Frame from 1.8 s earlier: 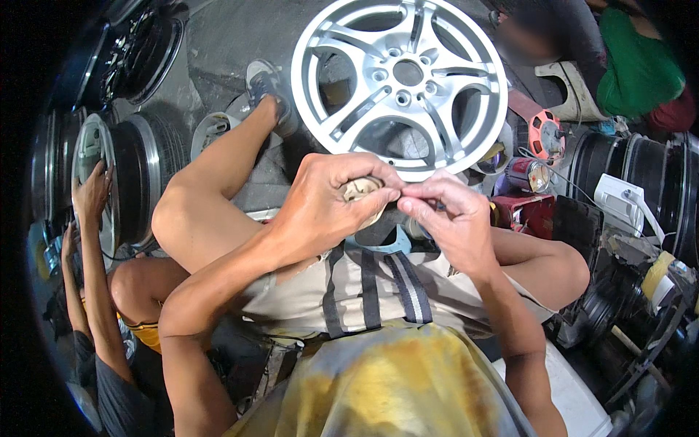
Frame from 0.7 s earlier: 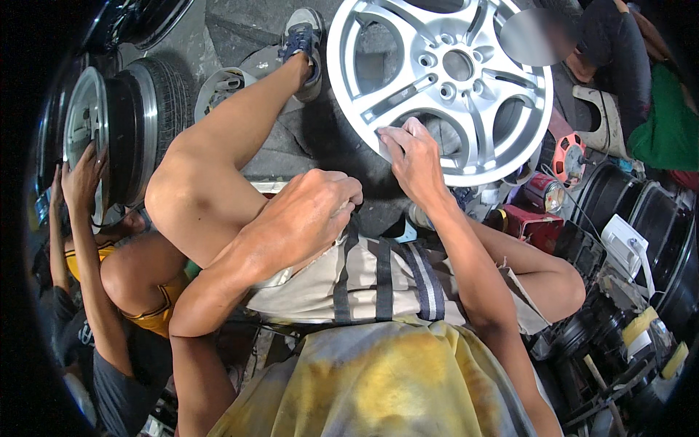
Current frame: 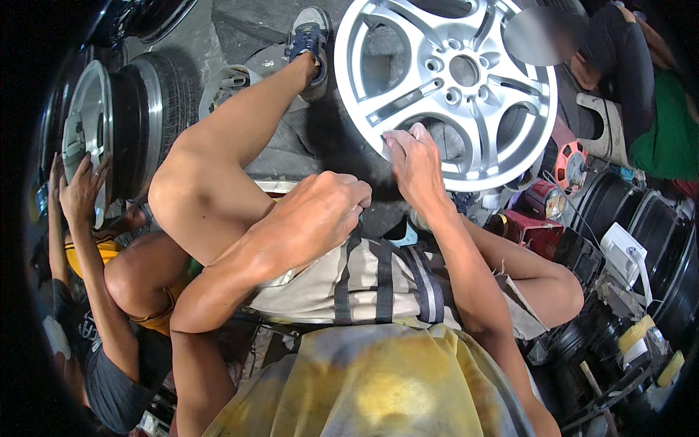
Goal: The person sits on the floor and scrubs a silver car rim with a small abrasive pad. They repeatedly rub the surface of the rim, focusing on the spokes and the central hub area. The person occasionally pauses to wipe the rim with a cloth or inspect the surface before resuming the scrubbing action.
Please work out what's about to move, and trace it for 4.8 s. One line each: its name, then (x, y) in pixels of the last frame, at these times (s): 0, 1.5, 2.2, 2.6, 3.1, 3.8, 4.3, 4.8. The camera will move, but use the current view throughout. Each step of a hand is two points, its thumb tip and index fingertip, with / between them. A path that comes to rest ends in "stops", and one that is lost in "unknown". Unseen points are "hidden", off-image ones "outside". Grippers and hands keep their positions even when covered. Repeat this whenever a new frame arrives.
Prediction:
beige cloth: hidden (348, 219) (343, 204) (345, 142) (379, 113) (369, 118) (378, 127) (352, 133)
small dark abrasive strip: (387, 140) (386, 139) (377, 129) (389, 138) (386, 139) (449, 150) (436, 143) (413, 146)
left hand: (351, 212)/(356, 205) (351, 214)/(359, 203) (351, 204)/(355, 188) (338, 149)/(357, 122) (365, 126)/(389, 106) (359, 129)/(372, 121) (369, 135)/(379, 129) (366, 150)/(342, 141)
right hand: (394, 142)/(390, 135) (392, 148)/(388, 136) (387, 137)/(383, 129) (398, 140)/(391, 134) (398, 144)/(395, 140) (451, 145)/(451, 140) (439, 147)/(440, 142) (421, 153)/(422, 151)

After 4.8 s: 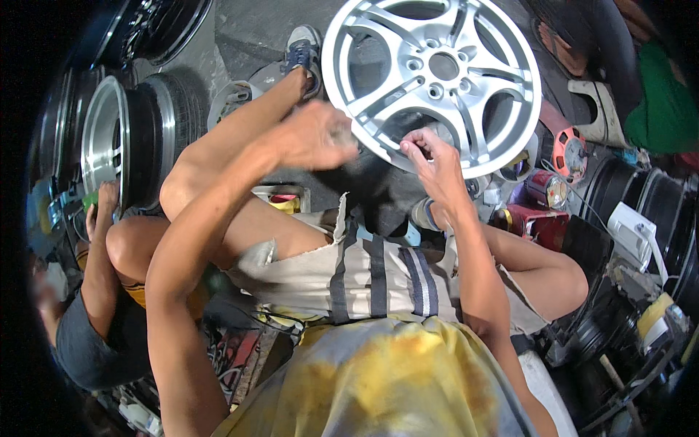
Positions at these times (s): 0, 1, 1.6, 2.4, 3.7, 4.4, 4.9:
small dark abrasive strip: (400, 142) (383, 136) (380, 138) (381, 142) (389, 141) (376, 136) (372, 132)
left hand: (354, 147)/(332, 142) (360, 128)/(362, 126) (362, 131)/(361, 128) (359, 135)/(359, 133) (357, 135)/(361, 134) (352, 128)/(365, 129) (347, 127)/(360, 129)
right hand: (407, 147)/(409, 146) (389, 144)/(388, 138) (390, 149)/(387, 142) (390, 151)/(389, 145) (388, 145)/(388, 144) (383, 143)/(382, 139) (383, 139)/(381, 136)

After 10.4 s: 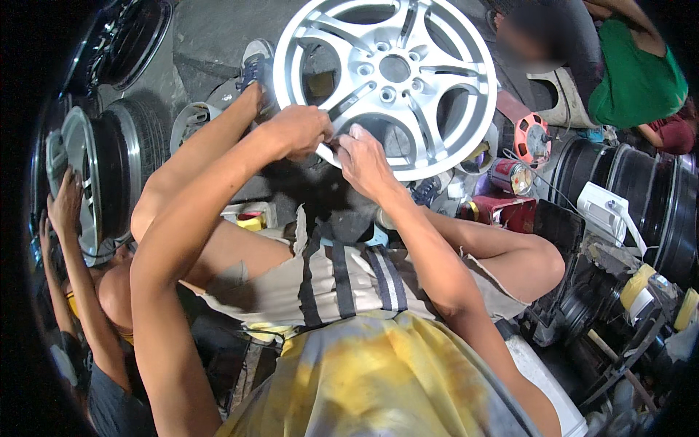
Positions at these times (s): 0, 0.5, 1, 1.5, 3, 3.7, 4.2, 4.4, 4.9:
beige cloth: hidden (271, 77) (335, 146) (290, 91) hidden hidden hidden hidden hidden
small dark abrasive strip: (334, 141) (379, 141) (405, 160) (406, 158) (346, 159) (367, 151) (335, 150) stops
left hand: (316, 137)/(323, 137) (293, 80)/(296, 68) (348, 174)/(359, 155) (275, 103)/(288, 91) (306, 156)/(324, 136) (357, 204)/(376, 187) (398, 295)/(412, 281) (397, 293)/(408, 280) (394, 298)/(393, 294)
right hand: (343, 154)/(345, 151) (391, 150)/(388, 145) (418, 166)/(416, 161) (420, 166)/(418, 162) (345, 165)/(351, 157) (371, 158)/(372, 146) (343, 154)/(339, 146) (342, 152)/(335, 144) (344, 151)/(338, 149)

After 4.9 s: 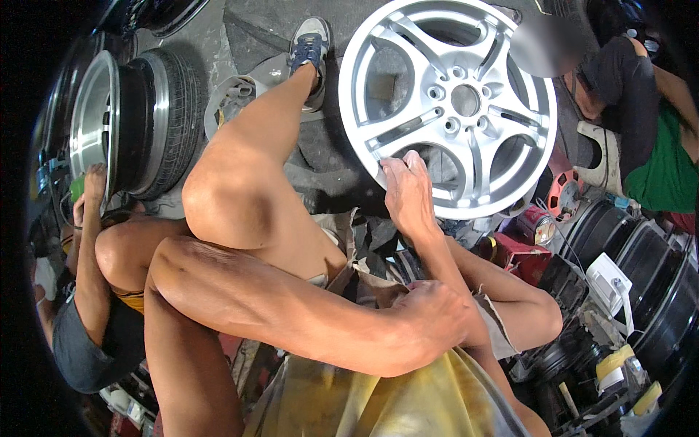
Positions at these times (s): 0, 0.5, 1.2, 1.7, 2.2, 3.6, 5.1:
beige cloth: hidden hidden hidden hidden hidden (345, 111) (450, 192)
small dark abrasive strip: (382, 164) (380, 157) (383, 163) (375, 154) (377, 157) (443, 201) hidden
left hand: (414, 333)/(414, 330) (420, 332)/(420, 332) (408, 306)/(409, 301) (401, 305)/(407, 300) (388, 294)/(397, 290) (346, 146)/(370, 138) (439, 225)/(461, 212)
right hand: (393, 169)/(387, 164) (391, 161)/(386, 155) (388, 169)/(387, 160) (382, 161)/(379, 155) (385, 163)/(382, 157) (447, 207)/(446, 202) (380, 239)/(382, 228)

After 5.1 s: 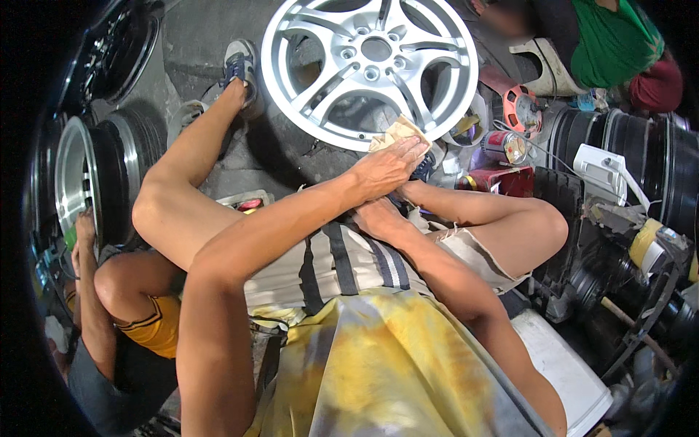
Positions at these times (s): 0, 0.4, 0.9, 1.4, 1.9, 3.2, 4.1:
beige cloth: (399, 137) (384, 136) (333, 127) (386, 133) (397, 134) (386, 132) (387, 127)
left hand: (400, 170)/(417, 152) (388, 173)/(407, 151) (349, 148)/(354, 144) (404, 146)/(384, 139) (417, 145)/(401, 140) (399, 149)/(385, 138) (392, 144)/(391, 137)
right hand: (353, 208)/(352, 198) (354, 206)/(352, 197) (351, 208)/(356, 208) (350, 206)/(354, 203) (354, 211)/(359, 208) (417, 164)/(415, 148) (422, 155)/(420, 142)

